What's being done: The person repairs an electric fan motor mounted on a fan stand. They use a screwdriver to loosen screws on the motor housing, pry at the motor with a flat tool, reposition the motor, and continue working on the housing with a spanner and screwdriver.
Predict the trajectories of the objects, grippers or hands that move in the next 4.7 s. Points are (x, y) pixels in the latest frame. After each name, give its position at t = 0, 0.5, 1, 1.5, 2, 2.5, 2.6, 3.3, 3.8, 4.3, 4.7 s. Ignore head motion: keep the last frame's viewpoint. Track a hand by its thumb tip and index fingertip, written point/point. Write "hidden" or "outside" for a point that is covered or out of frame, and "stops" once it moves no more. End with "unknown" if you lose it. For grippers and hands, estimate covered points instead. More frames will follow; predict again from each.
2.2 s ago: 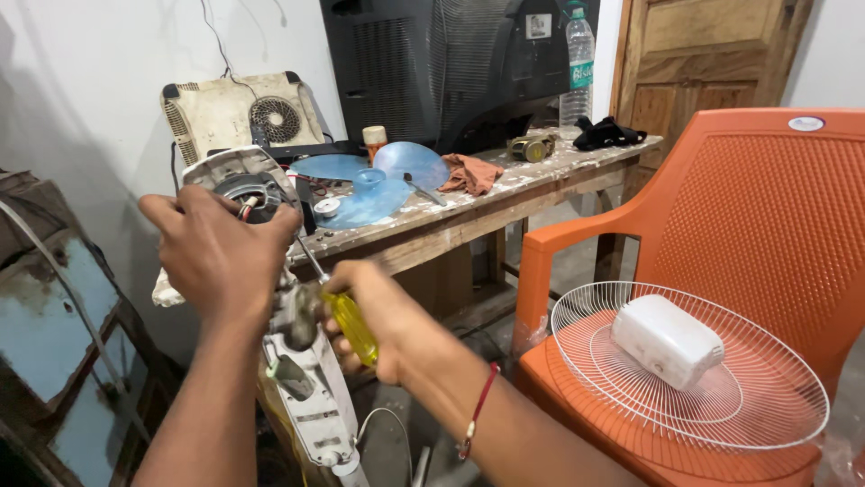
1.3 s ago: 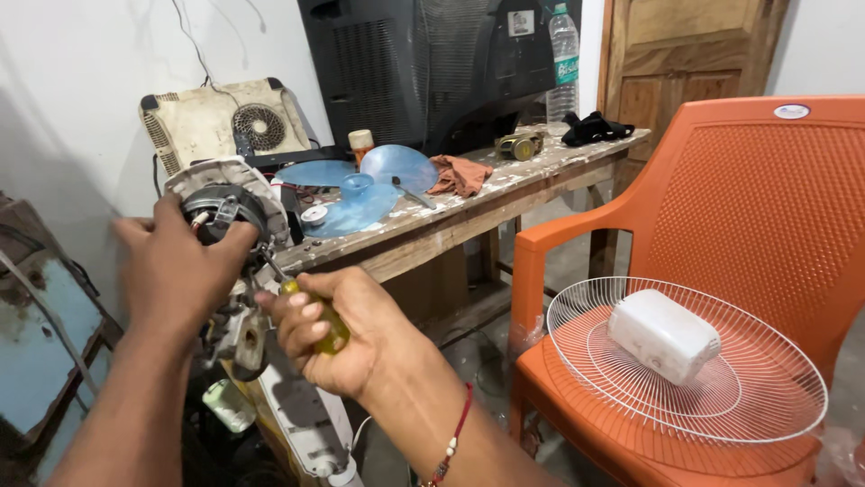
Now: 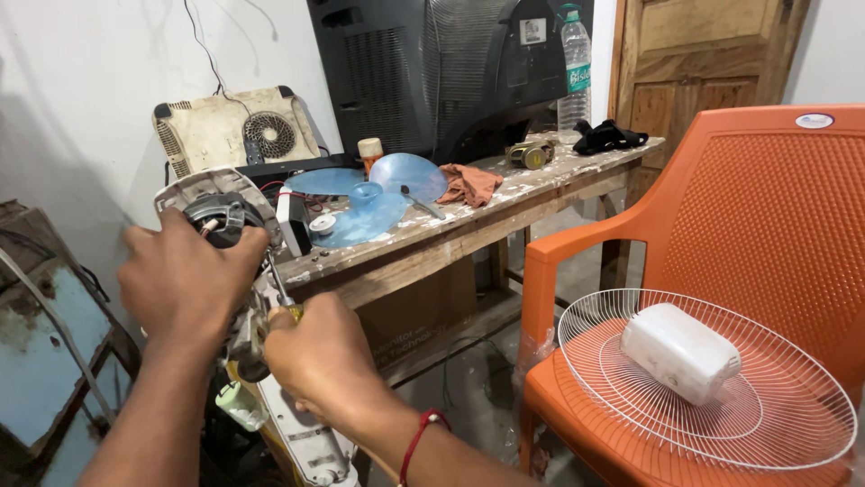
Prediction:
yellow-handled screwdriver: (286, 308) (286, 271) (311, 318) (288, 339) (319, 316) (321, 305) (322, 309) (319, 349) (316, 356) (327, 369) (329, 361)
fan motor on white stand: (219, 223) (224, 224) (223, 234) (219, 230) (224, 227) (236, 220) (235, 218) (234, 229) (225, 233) stops
left hand: (261, 237)/(177, 236) (263, 239)/(177, 239) (255, 248)/(175, 246) (268, 230)/(165, 237) (272, 227)/(158, 219) (282, 216)/(183, 215) (282, 215)/(185, 209) (260, 227)/(193, 205) (253, 228)/(186, 212) (247, 223)/(182, 209) (247, 225)/(179, 207)
right hand: (271, 312)/(284, 369) (295, 328)/(309, 332) (323, 295)/(296, 310) (282, 305)/(265, 321) (318, 295)/(294, 302) (318, 286)/(294, 306) (319, 290)/(299, 310) (314, 322)/(298, 334) (325, 339)/(284, 351) (317, 340)/(301, 350) (338, 337)/(286, 349)

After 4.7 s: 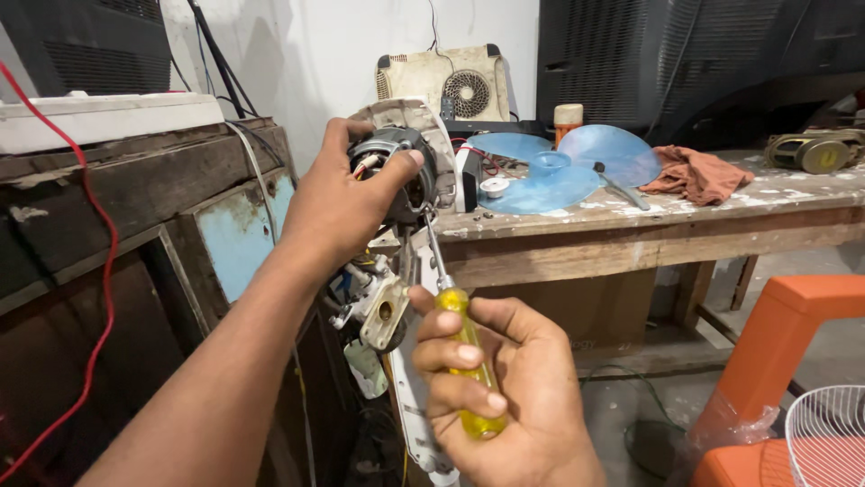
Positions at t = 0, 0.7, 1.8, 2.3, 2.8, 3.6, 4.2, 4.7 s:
yellow-handled screwdriver: (458, 329) (442, 321) (478, 303) (461, 246) (472, 248) (482, 275) (490, 283) (476, 259)
left hand: (417, 161)/(366, 134) (414, 159)/(360, 134) (415, 157)/(362, 135) (422, 156)/(366, 133) (427, 157)/(365, 123) (440, 157)/(367, 124) (448, 166)/(371, 134) (440, 179)/(366, 135)
right hand: (476, 306)/(420, 299) (450, 288)/(421, 285) (467, 263)/(450, 276) (457, 262)/(461, 300) (465, 263)/(478, 265) (486, 283)/(489, 273) (503, 272)/(472, 275) (472, 244)/(454, 260)

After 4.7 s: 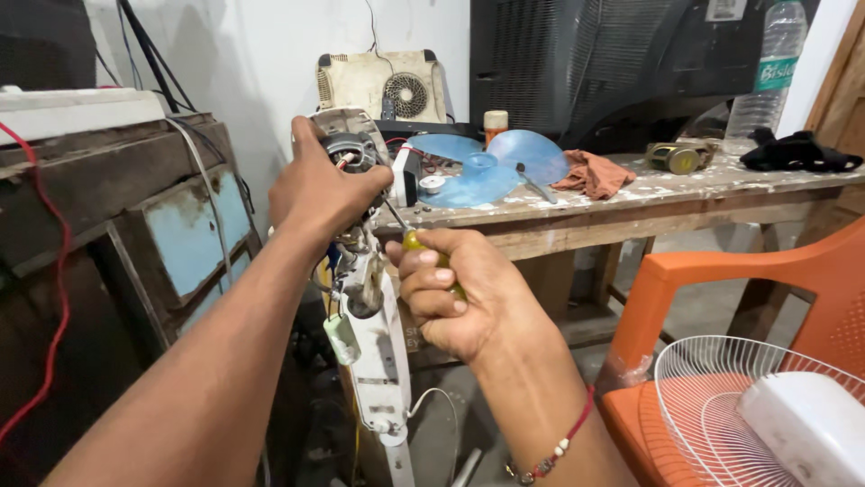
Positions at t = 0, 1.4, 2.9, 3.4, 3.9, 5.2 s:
yellow-handled screwdriver: (416, 246) (413, 229) (429, 259) (397, 258) (418, 271) (407, 256)
fan motor on white stand: (351, 157) (336, 153) (337, 161) (329, 163) (335, 163) (341, 162)
left hand: (383, 178)/(313, 136) (379, 171)/(296, 127) (374, 178)/(299, 135) (362, 181)/(288, 137) (371, 182)/(292, 138) (377, 185)/(299, 141)
right hand: (412, 233)/(397, 248) (409, 238)/(438, 262) (432, 236)/(408, 251) (383, 226)/(372, 237) (379, 239)/(408, 252) (402, 274)/(405, 283)

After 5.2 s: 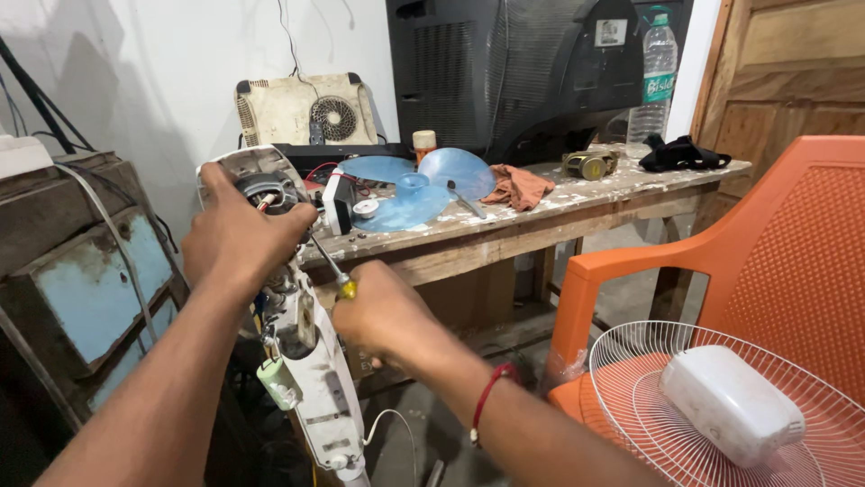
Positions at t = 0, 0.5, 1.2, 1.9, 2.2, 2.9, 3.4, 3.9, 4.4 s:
yellow-handled screwdriver: (346, 287) (359, 314) (343, 297) (358, 318) (372, 313) (341, 321) (337, 310) (355, 318) (358, 283)
left hand: (309, 218)/(219, 179) (309, 218)/(224, 180) (304, 218)/(221, 181) (294, 219)/(230, 180) (280, 231)/(228, 179) (270, 234)/(239, 172) (270, 232)/(245, 169) (267, 233)/(244, 166) (267, 230)/(227, 175)
right hand: (342, 306)/(346, 315) (362, 292)/(319, 313) (330, 277)/(323, 283) (349, 334)/(357, 298) (365, 329)/(372, 284) (342, 334)/(338, 289) (345, 333)/(338, 287) (346, 326)/(350, 290) (338, 289)/(347, 278)

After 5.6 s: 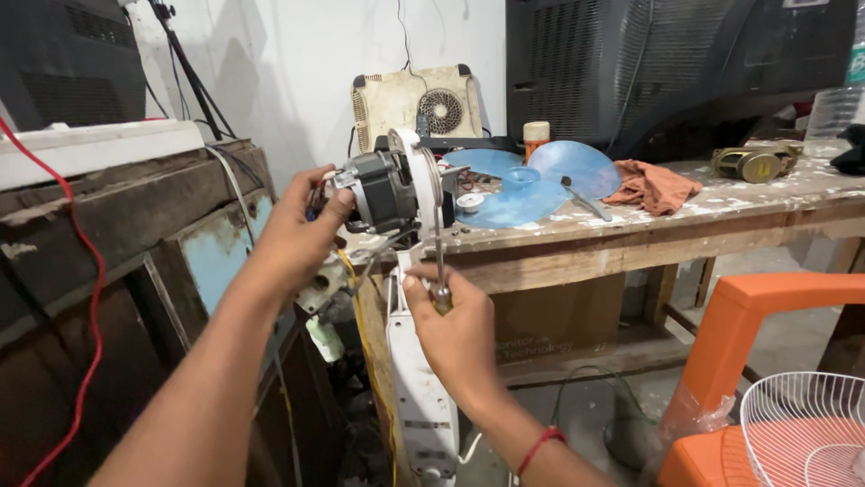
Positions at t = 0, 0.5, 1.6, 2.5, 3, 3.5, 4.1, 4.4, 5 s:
yellow-handled screwdriver: (441, 292) (437, 258) (437, 248) (442, 246) (433, 270) (397, 297) (452, 262) (476, 212) (407, 200)
fan motor on white stand: (383, 188) (383, 190) (381, 189) (375, 192) (376, 190) (373, 190) (372, 195) (376, 201) (374, 231)
left hand: (350, 192)/(335, 170) (357, 199)/(334, 179) (381, 206)/(327, 184) (365, 210)/(316, 188) (375, 207)/(316, 188) (377, 209)/(311, 187) (376, 211)/(311, 192) (373, 229)/(315, 206) (411, 260)/(322, 221)
right hand: (407, 282)/(411, 279) (407, 244)/(416, 219) (406, 234)/(410, 217) (416, 232)/(419, 215) (394, 245)/(395, 254) (395, 226)/(401, 236) (423, 239)/(429, 237) (431, 195)/(450, 182) (401, 216)/(416, 200)

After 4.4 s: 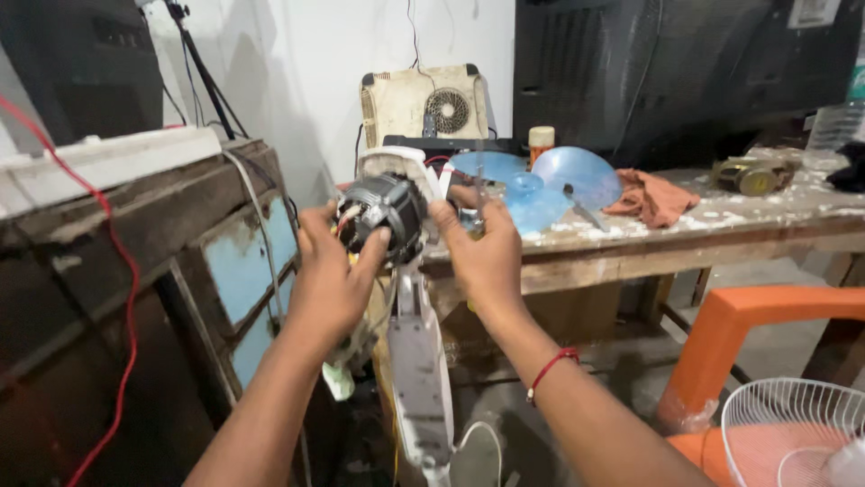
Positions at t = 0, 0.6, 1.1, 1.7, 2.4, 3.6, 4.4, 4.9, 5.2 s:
yellow-handled screwdriver: (480, 223) (415, 210) (408, 223) (477, 256) (442, 290) (456, 274) (462, 279) (491, 282) (534, 321)
fan motor on white stand: (385, 210) (383, 240) (387, 258) (377, 280) (373, 302) (404, 289) (403, 294) (376, 318) (377, 320)
left hand: (383, 236)/(327, 213) (418, 270)/(335, 229) (417, 288)/(359, 263) (398, 317)/(356, 259) (394, 328)/(350, 267) (419, 330)/(383, 284) (423, 325)/(379, 296) (408, 321)/(334, 311) (414, 308)/(325, 330)
right hand: (438, 207)/(457, 192) (409, 226)/(423, 208) (389, 230)/(417, 237) (445, 262)/(437, 247) (418, 280)/(436, 299) (442, 272)/(448, 268) (438, 279)/(440, 274) (468, 282)/(459, 284) (501, 287)/(484, 293)

